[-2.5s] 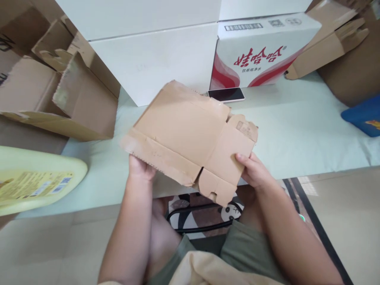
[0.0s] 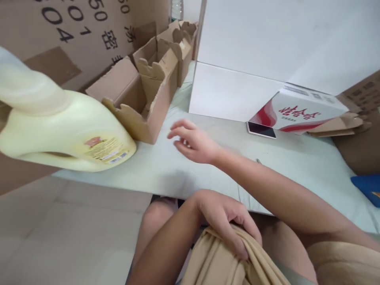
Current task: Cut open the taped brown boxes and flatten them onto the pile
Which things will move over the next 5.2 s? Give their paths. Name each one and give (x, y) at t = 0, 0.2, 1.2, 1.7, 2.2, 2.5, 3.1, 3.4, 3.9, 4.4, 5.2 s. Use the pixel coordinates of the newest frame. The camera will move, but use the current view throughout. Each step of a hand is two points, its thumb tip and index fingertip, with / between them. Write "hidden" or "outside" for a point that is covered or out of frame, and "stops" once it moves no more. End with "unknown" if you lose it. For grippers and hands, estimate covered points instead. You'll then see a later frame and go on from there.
taped brown cardboard box: (135, 99) (135, 99) (218, 146) (201, 149) (202, 148) (201, 157) (209, 168) (211, 170) (194, 167) (217, 138) (206, 169)
left hand: (226, 277)/(250, 263) (208, 274)/(236, 264) outside/(274, 274) unknown
right hand: (177, 143)/(168, 142) (139, 133)/(137, 134) (274, 148)/(270, 138) (284, 173)/(280, 169) (276, 167)/(272, 164) (281, 166)/(274, 173) (294, 175)/(271, 168) (289, 173)/(264, 169) (284, 156)/(260, 158) (287, 173)/(279, 152) (266, 173)/(256, 171)

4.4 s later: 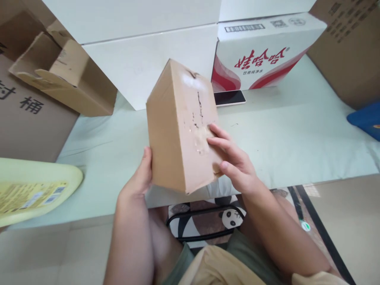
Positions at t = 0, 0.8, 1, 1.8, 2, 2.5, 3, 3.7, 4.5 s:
taped brown cardboard box: (183, 127) (179, 165) (180, 164) (183, 164) (183, 165) (206, 170) (204, 171) (202, 172) (200, 172)
white utility knife: (221, 144) (221, 144) (221, 144) (218, 150) (220, 146) (231, 136) (210, 157) (208, 159) (206, 158)
left hand: (148, 145)/(170, 155) (153, 153)/(145, 138) (154, 152)/(146, 139) (154, 152)/(145, 140) (155, 153)/(148, 139) (178, 168)/(176, 144) (181, 162)/(178, 143) stops
right hand: (217, 166)/(205, 141) (202, 170)/(193, 169) (211, 160)/(201, 159) (221, 156)/(223, 154) (222, 152)/(225, 156) (232, 160)/(229, 154) (223, 166)/(212, 159) (220, 168)/(203, 158) (218, 169)/(201, 156)

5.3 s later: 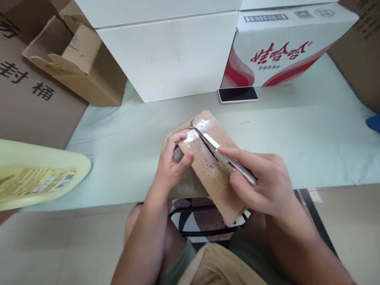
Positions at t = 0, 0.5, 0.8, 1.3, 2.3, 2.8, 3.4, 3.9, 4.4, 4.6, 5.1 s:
white utility knife: (224, 155) (227, 155) (221, 157) (222, 154) (223, 156) (221, 156) (228, 158) (239, 169) (228, 164) (222, 163) (224, 162)
left hand: (192, 153)/(187, 137) (191, 153)/(186, 136) (191, 153)/(186, 136) (192, 153)/(186, 136) (192, 152)/(187, 136) (192, 152)/(186, 136) (192, 152)/(187, 137) (179, 146)/(177, 133) (174, 143)/(171, 141) (175, 144)/(171, 142) (177, 146)/(177, 135)
right hand: (236, 167)/(216, 154) (225, 172)/(215, 160) (222, 177)/(210, 162) (222, 174)/(213, 154) (222, 173)/(212, 156) (221, 170)/(212, 160) (227, 176)/(219, 163) (242, 184)/(235, 181) (233, 182)/(224, 176) (223, 179)/(217, 172) (234, 184)/(222, 176)

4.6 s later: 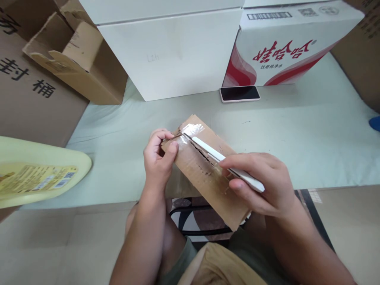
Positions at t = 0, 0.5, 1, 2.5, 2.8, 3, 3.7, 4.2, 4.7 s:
white utility knife: (224, 162) (227, 161) (217, 161) (214, 160) (211, 159) (220, 159) (221, 164) (216, 163) (215, 162)
left hand: (176, 142)/(172, 141) (178, 144)/(178, 133) (175, 142)/(177, 140) (175, 143)/(173, 131) unknown
right hand: (225, 178)/(219, 171) (236, 183)/(224, 175) (221, 176)/(212, 171) (223, 171)/(207, 163) (221, 171)/(206, 163) (230, 169)/(214, 165) (233, 170)/(215, 169) (231, 173)/(215, 172) (230, 174)/(214, 171)

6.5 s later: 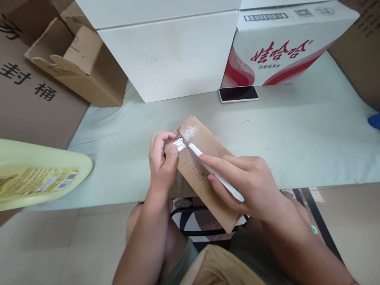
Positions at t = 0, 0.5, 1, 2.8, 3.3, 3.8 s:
taped brown cardboard box: (203, 173) (203, 173) (204, 174) hidden (174, 160) (201, 135)
white utility knife: (211, 167) (206, 169) (208, 169) (239, 132) (238, 132) hidden
right hand: (213, 174)/(201, 162) (206, 175)/(196, 160) (208, 175)/(197, 161) (230, 140)/(231, 137) (245, 144)/(214, 143) (228, 163)/(228, 128)

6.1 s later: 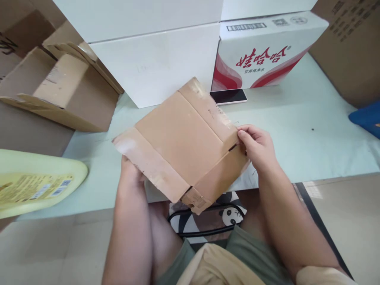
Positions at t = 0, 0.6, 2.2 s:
taped brown cardboard box: (184, 146) (165, 128) (201, 82)
left hand: (140, 135)/(143, 137) (99, 135)/(127, 126) outside/(238, 271)
right hand: (236, 133)/(234, 135) (222, 140)/(220, 146) (256, 124)/(251, 122)

